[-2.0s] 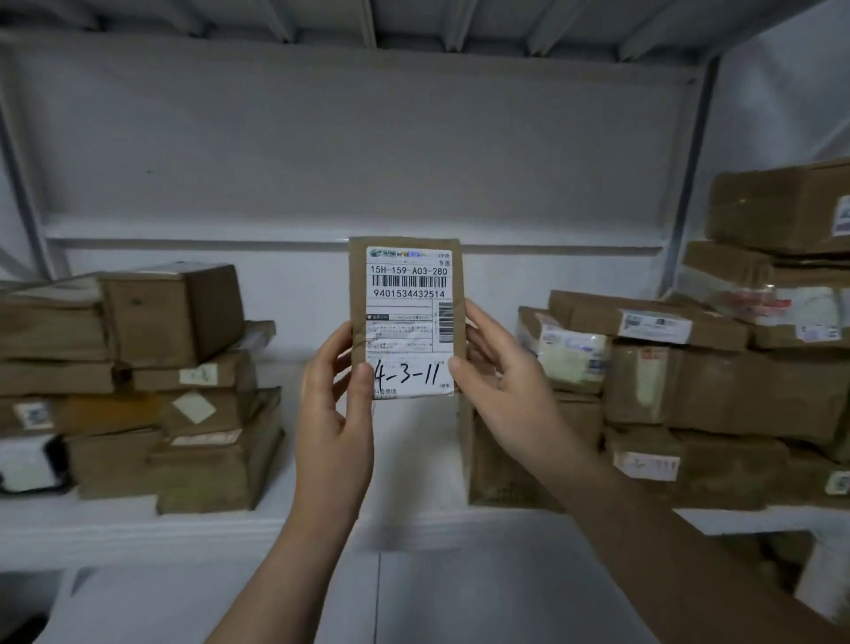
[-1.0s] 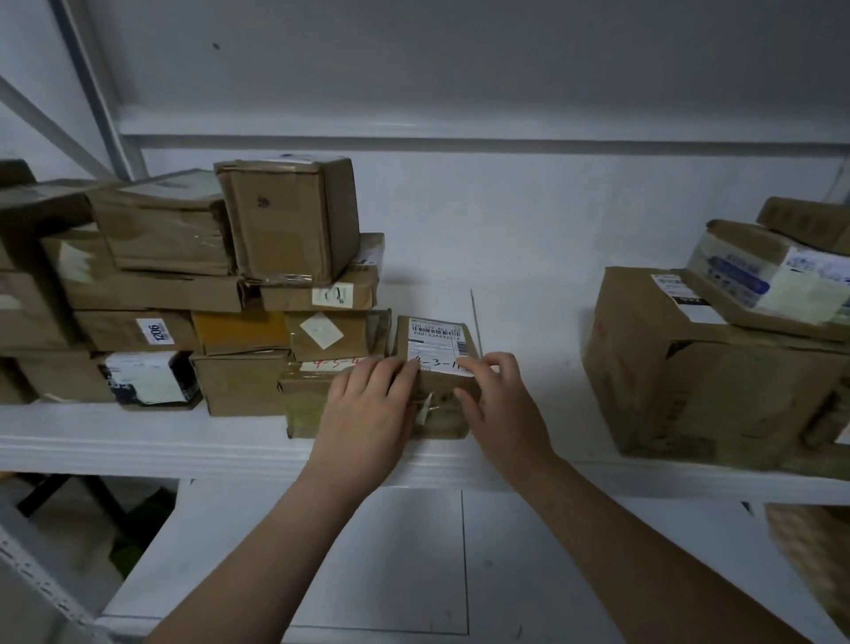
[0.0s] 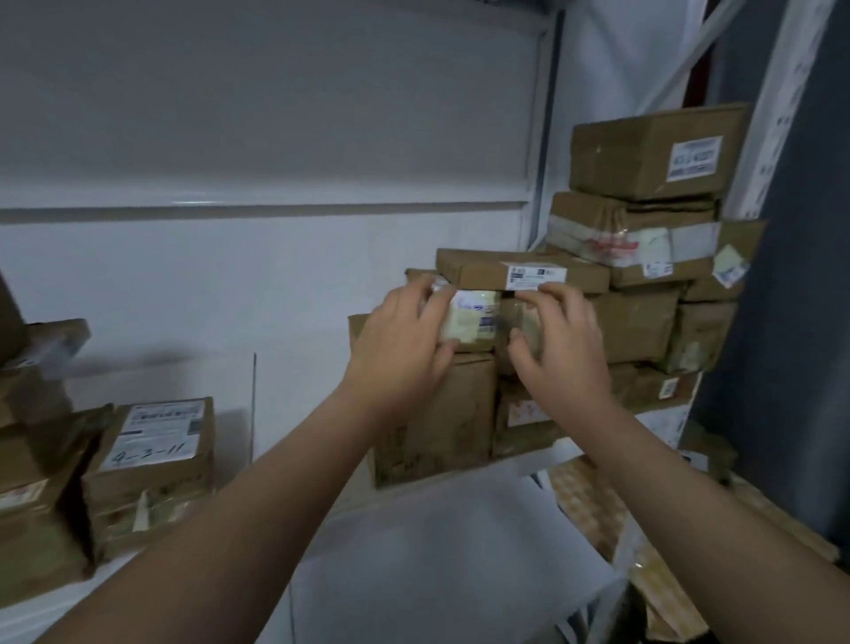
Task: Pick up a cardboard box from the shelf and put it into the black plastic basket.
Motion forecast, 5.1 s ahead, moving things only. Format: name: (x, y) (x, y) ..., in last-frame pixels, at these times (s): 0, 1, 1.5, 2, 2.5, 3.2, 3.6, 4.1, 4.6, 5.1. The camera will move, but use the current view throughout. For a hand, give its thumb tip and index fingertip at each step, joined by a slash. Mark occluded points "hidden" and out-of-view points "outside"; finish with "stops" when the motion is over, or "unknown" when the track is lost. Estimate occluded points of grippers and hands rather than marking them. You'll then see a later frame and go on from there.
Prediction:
flat cardboard box with phone drawing: (521, 271) (455, 268) (303, 312) (147, 466) (103, 544) (122, 424) (104, 434) (115, 440) stops
small taped box with white and blue labels: (461, 313) (461, 313) (461, 313) (461, 313) (461, 313) (461, 313) (461, 313) (461, 313) (461, 313) (445, 299)
left hand: (453, 335)/(444, 281) (420, 299)/(419, 270) (204, 365)/(163, 306) outside outside (93, 517)/(156, 458) (125, 491)/(145, 424) (171, 455)/(163, 422) (395, 381)/(390, 341) (451, 334)/(439, 294)
right hand: (518, 331)/(521, 295) (546, 318)/(552, 282) (417, 287)/(416, 245) (237, 341)/(238, 338) (240, 400)/(239, 385) (190, 422)/(191, 391) (179, 421)/(173, 408) (237, 407)/(220, 398) (463, 348)/(447, 336) (510, 323)/(506, 303)

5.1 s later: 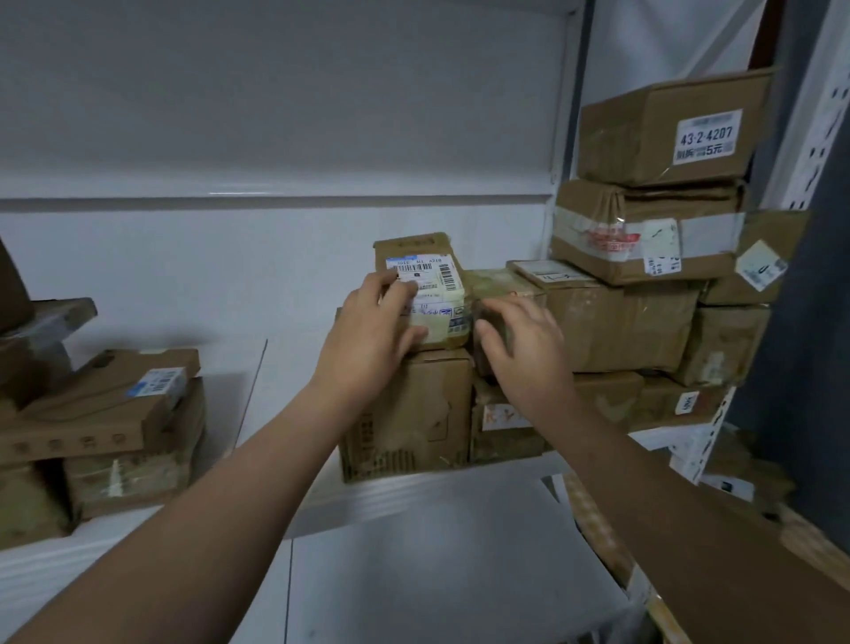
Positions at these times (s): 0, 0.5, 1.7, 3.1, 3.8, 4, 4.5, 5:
small taped box with white and blue labels: (422, 291) (420, 280) (278, 326) (121, 355) (83, 354) stops
large cardboard box labeled 032: (412, 412) (412, 412) (412, 412) (412, 412) (412, 412) (412, 412) (404, 385) (366, 361)
left hand: (421, 327)/(411, 285) (385, 310)/(385, 304) (201, 351)/(181, 297) outside (17, 416)/(17, 366) (151, 416)/(159, 366) (382, 406)/(380, 344) (357, 455)/(347, 418)
right hand: (483, 318)/(484, 297) (480, 308)/(465, 298) (329, 299)/(296, 304) (70, 366)/(122, 311) (126, 369)/(149, 323) (248, 382)/(252, 363) (438, 391)/(442, 354) (411, 377)/(443, 347)

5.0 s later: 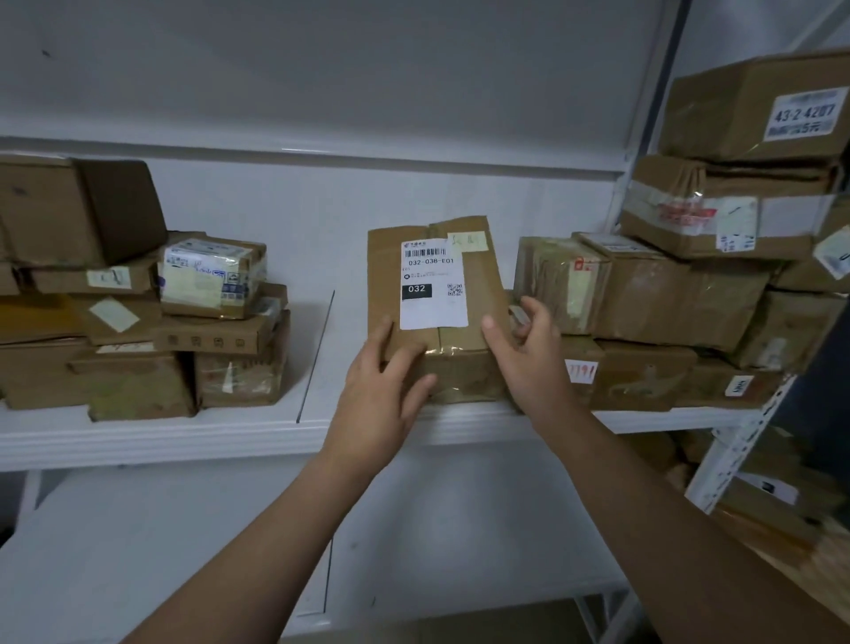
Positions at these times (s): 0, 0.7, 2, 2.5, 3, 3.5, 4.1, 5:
large cardboard box labeled 032: (438, 305) (395, 369) outside outside outside outside outside outside
left hand: (431, 376)/(422, 347) (330, 366)/(303, 335) outside/(504, 621) outside outside outside outside outside
right hand: (482, 317)/(510, 298) (441, 388)/(452, 363) outside unknown

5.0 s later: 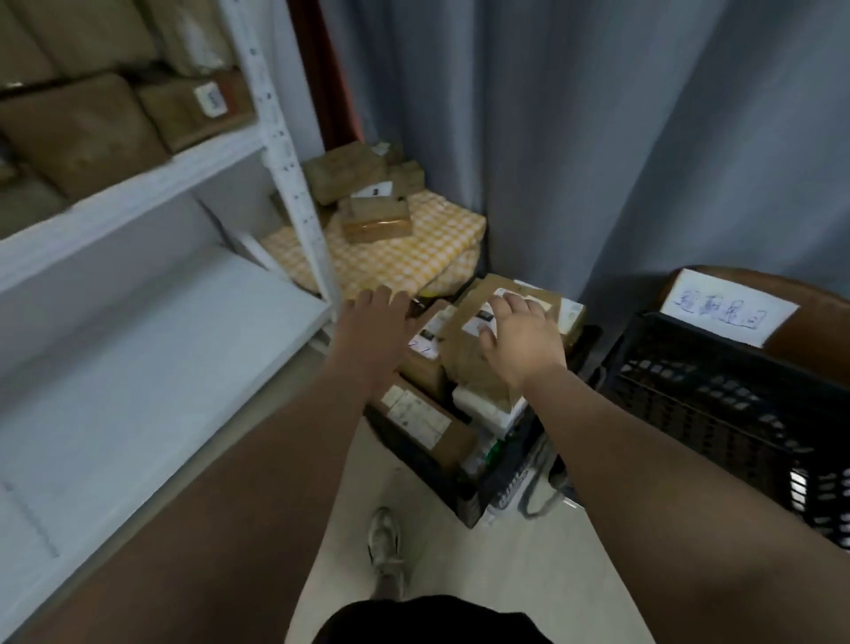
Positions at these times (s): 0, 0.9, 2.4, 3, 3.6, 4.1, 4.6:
left hand: (409, 313)/(396, 299) outside outside outside outside outside outside
right hand: (483, 319)/(492, 297) outside outside outside outside outside outside

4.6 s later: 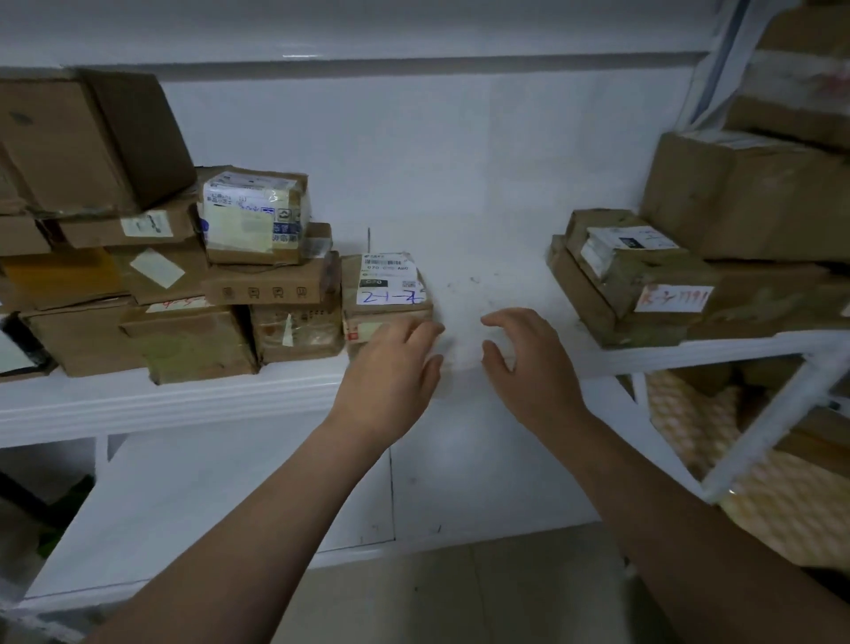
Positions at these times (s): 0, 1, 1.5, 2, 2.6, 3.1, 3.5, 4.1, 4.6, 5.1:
long cardboard box marked 2-1-3: (637, 263) (636, 252) (564, 247) (512, 228) (519, 228) (522, 226) (485, 237) (398, 208) (377, 251) (411, 269)
left hand: (436, 354)/(436, 326) (614, 321)/(636, 267) (570, 336)/(532, 293) (448, 249)/(435, 238) (426, 260)/(404, 182) (433, 268)/(399, 188) (462, 317)/(416, 271) (365, 293)/(369, 236) (362, 284)/(362, 259) (534, 329)/(531, 300)
right hand: (488, 343)/(482, 318) (713, 276)/(702, 287) (580, 275)/(589, 249) (575, 224)/(644, 199) (581, 265)/(627, 225) (587, 253)/(629, 215) (483, 265)/(532, 238) (404, 272)/(407, 235) (402, 288)/(413, 254) (577, 342)/(564, 332)

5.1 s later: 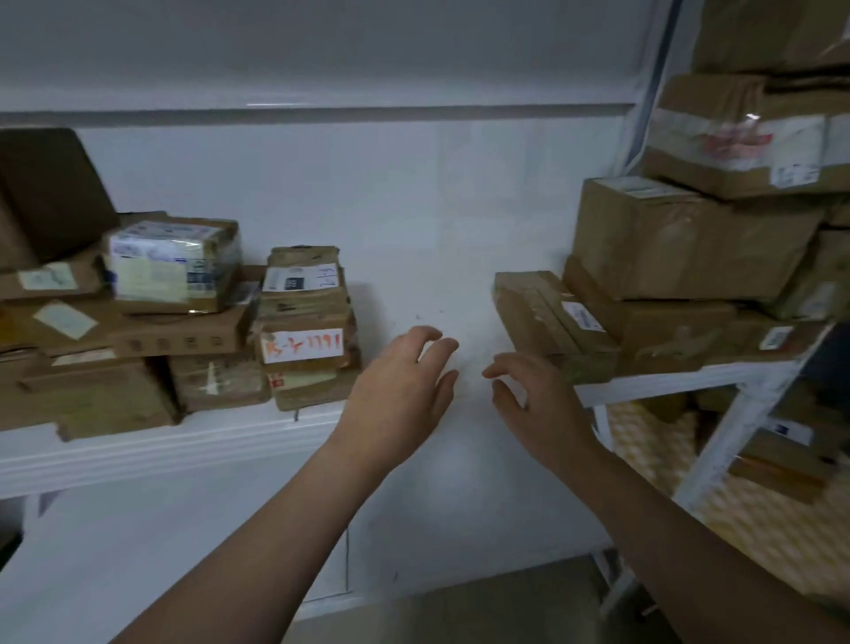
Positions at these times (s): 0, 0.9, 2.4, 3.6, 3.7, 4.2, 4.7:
long taped cardboard box with small sticker: (554, 324) (488, 353) (447, 384) (318, 229) (306, 228) (263, 252) (250, 228)
left hand: (449, 375)/(448, 345) (508, 447)/(479, 383) (350, 357)/(308, 325) (300, 321)/(304, 243) (278, 323)/(294, 256) (286, 297)/(282, 253) (423, 201)/(420, 160)
right hand: (498, 385)/(485, 375) (543, 426)/(518, 386) (515, 348)/(536, 305) (360, 228)/(351, 210) (357, 227)/(335, 216) (310, 247)/(310, 234) (479, 188)/(471, 166)

